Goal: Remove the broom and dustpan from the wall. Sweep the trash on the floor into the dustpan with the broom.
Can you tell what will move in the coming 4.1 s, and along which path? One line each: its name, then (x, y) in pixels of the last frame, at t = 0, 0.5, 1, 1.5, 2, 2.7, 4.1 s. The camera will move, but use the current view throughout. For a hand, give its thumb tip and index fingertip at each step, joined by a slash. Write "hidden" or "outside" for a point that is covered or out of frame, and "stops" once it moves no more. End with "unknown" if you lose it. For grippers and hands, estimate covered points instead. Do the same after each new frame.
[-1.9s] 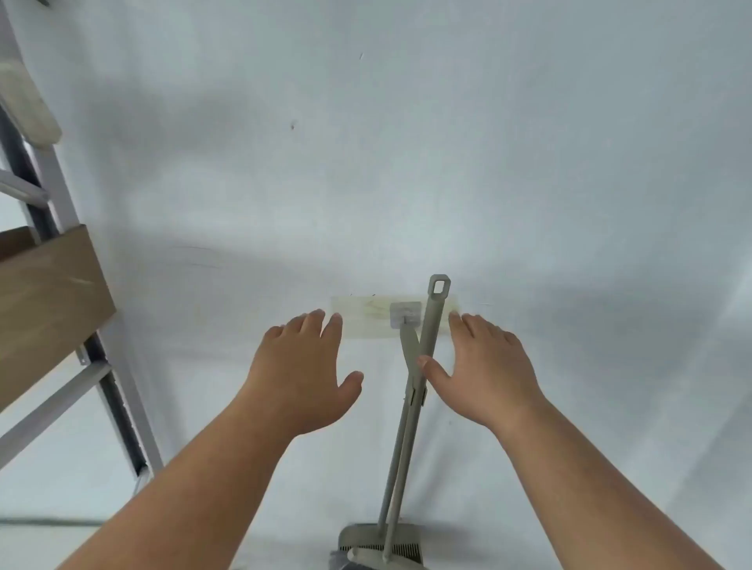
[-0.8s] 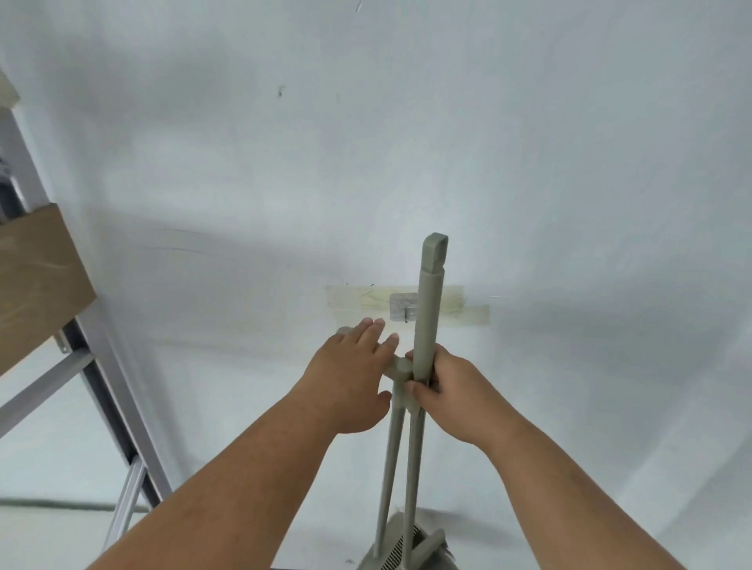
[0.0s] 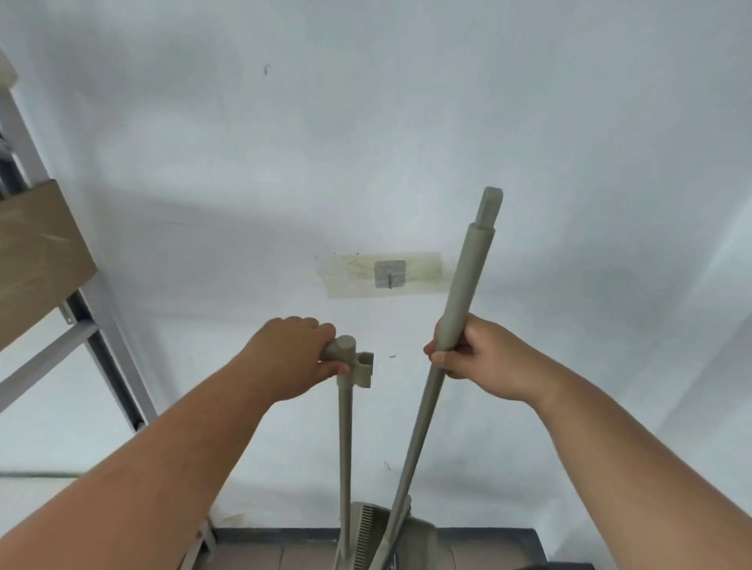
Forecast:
grey-green broom: (432, 388) (413, 466) outside outside outside hidden hidden
grey-green long-handled dustpan: (374, 529) outside outside outside outside hidden hidden
left hand: (351, 357)/(329, 342) (362, 465)/(332, 448) outside/(327, 563) outside outside unknown
right hand: (429, 356)/(432, 347) (439, 450)/(411, 438) (394, 565)/(400, 565) outside outside unknown

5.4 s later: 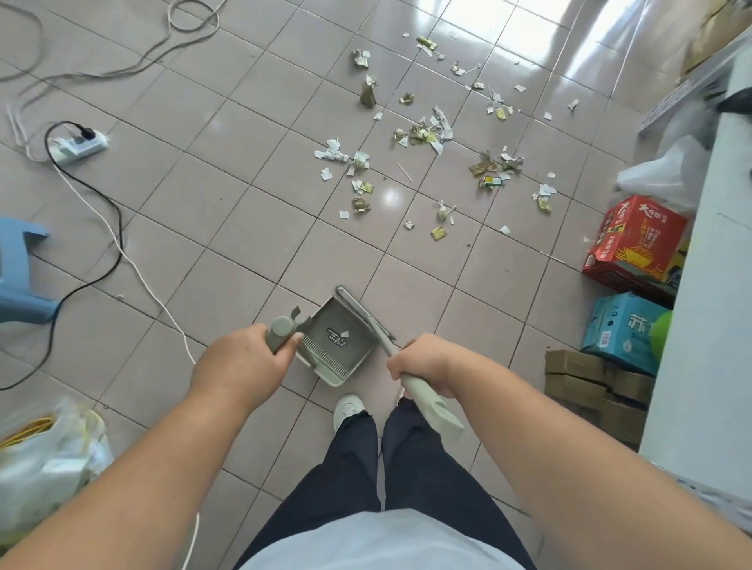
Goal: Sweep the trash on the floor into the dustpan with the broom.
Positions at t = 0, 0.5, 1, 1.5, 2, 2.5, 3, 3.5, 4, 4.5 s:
grey-green broom: (390, 349) (454, 266) (507, 192) (486, 202) (494, 195) (481, 199) (477, 193) (413, 161) (360, 171) (345, 173)
grey-green long-handled dustpan: (334, 341) (382, 260) (435, 178) (443, 152) (451, 146) (446, 147) (426, 150) (354, 145) (291, 144) (281, 140)
left hand: (296, 327)/(272, 352) (355, 233)/(330, 255) (426, 150)/(402, 163) (428, 123)/(406, 134) (425, 130)/(403, 147) (424, 130)/(405, 146) (409, 135)/(394, 144) (319, 129)/(303, 150) (261, 138)/(245, 158) (260, 136)/(245, 155)
right hand: (397, 376)/(394, 370) (455, 284)/(456, 282) (501, 210)/(502, 206) (481, 213)/(483, 213) (496, 203)/(490, 195) (487, 212)/(479, 206) (484, 200)/(475, 201) (417, 171)/(417, 173) (368, 186)/(361, 189) (354, 183)/(346, 180)

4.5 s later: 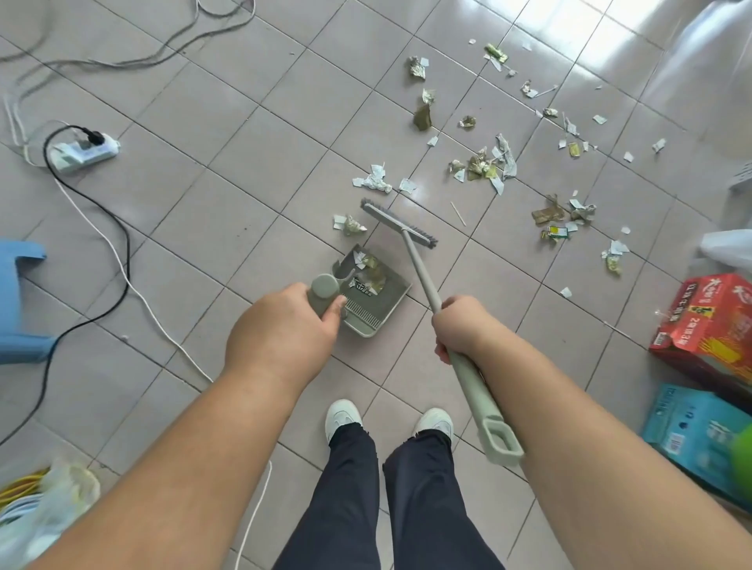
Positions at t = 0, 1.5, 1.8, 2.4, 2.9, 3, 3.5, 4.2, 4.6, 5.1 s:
grey-green broom: (435, 303) hidden (362, 326) (315, 374) (294, 392) (289, 415) (319, 398) (341, 370) (416, 259) (442, 153)
grey-green long-handled dustpan: (368, 294) (244, 411) (255, 459) (163, 455) (159, 435) (157, 435) (162, 441) (223, 353) (334, 210) (360, 104)
left hand: (339, 288)/(314, 313) (193, 435)/(182, 486) (181, 488)/(177, 527) (97, 481)/(84, 525) (87, 457)/(70, 497) (86, 458)/(71, 494) (83, 468)/(60, 522) (167, 363)/(141, 411) (288, 196)/(261, 233) (317, 75)/(291, 103)

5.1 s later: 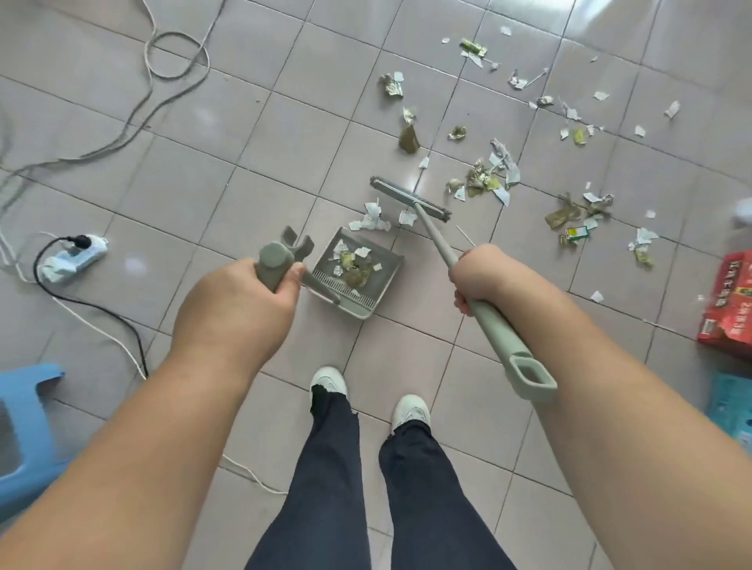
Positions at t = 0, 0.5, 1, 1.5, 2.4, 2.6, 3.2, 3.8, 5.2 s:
grey-green broom: (452, 262) (430, 278) (397, 288) (406, 268) (364, 300) (380, 288) (435, 159) (444, 63) (413, 105)
grey-green long-handled dustpan: (355, 274) (328, 224) (308, 234) (278, 306) (261, 255) (253, 236) (356, 75) outside (353, 4)
white paper scraps: (371, 219) (363, 240) (360, 240) (341, 268) (327, 261) (330, 254) (365, 176) (385, 155) hidden
crumpled brown scrap: (409, 140) (409, 140) (409, 140) (409, 140) (409, 140) (409, 140) (409, 140) (410, 138) (379, 160)
left hand: (299, 257)/(276, 298) (288, 216)/(267, 251) (281, 221)/(262, 254) (224, 283)/(202, 332) (207, 264)/(186, 309) (211, 243)/(184, 287) (319, 62)/(291, 97) outside outside/(306, 16)
right hand: (461, 277)/(453, 282) (441, 286)/(427, 287) (406, 298)/(395, 299) (414, 282)/(407, 289) (374, 307)/(371, 317) (389, 297)/(383, 309) (444, 166)/(430, 181) (448, 62)/(448, 83) (419, 105)/(413, 118)

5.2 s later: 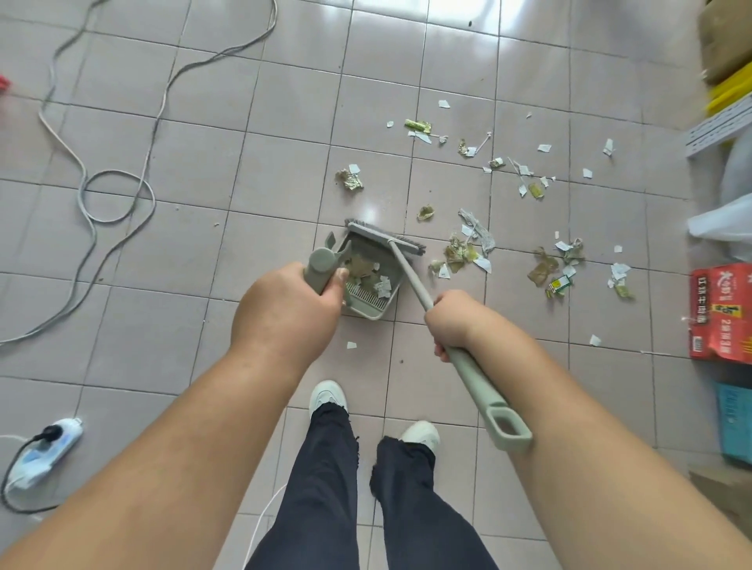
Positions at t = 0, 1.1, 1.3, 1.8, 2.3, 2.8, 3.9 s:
grey-green broom: (429, 308) (416, 535) (398, 531) outside (354, 549) (406, 553) (577, 426)
grey-green long-handled dustpan: (369, 280) outside outside outside outside (292, 560) (506, 331)
crumpled brown scrap: (361, 267) (324, 396) (311, 407) (304, 405) (301, 406) (333, 370) hidden
left hand: (340, 262)/(320, 299) outside outside outside outside outside (482, 351)/(443, 377)
right hand: (439, 316)/(429, 315) (428, 548)/(412, 535) (407, 552)/(393, 533) outside outside/(355, 553) (414, 566)/(399, 551) (588, 435)/(567, 415)

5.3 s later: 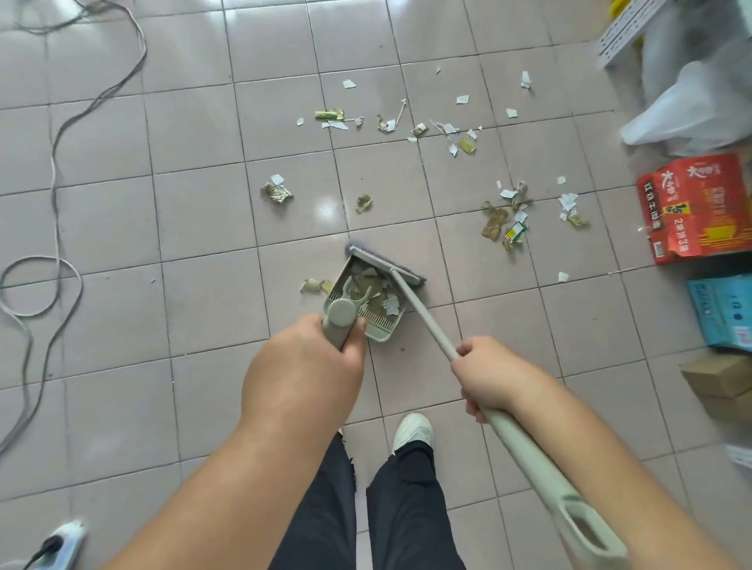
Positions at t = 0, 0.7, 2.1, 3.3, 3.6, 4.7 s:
grey-green broom: (454, 357) (464, 399) (433, 425) (307, 522) (298, 472) (270, 463)
grey-green long-handled dustpan: (368, 299) (380, 337) (306, 529) (109, 535) (84, 536) (65, 510)
clump of paper and wrapper scraps: (370, 286) (380, 326) (306, 519) (112, 521) (83, 524) (66, 497)
left hand: (359, 309)/(337, 352) (354, 327)/(330, 372) (254, 545)/outside (78, 569)/outside outside (70, 548)/outside
right hand: (462, 363)/(449, 360) (476, 406)/(459, 399) (446, 448)/(433, 442) (321, 537)/(307, 527) (309, 479)/(295, 468) (274, 474)/(279, 475)

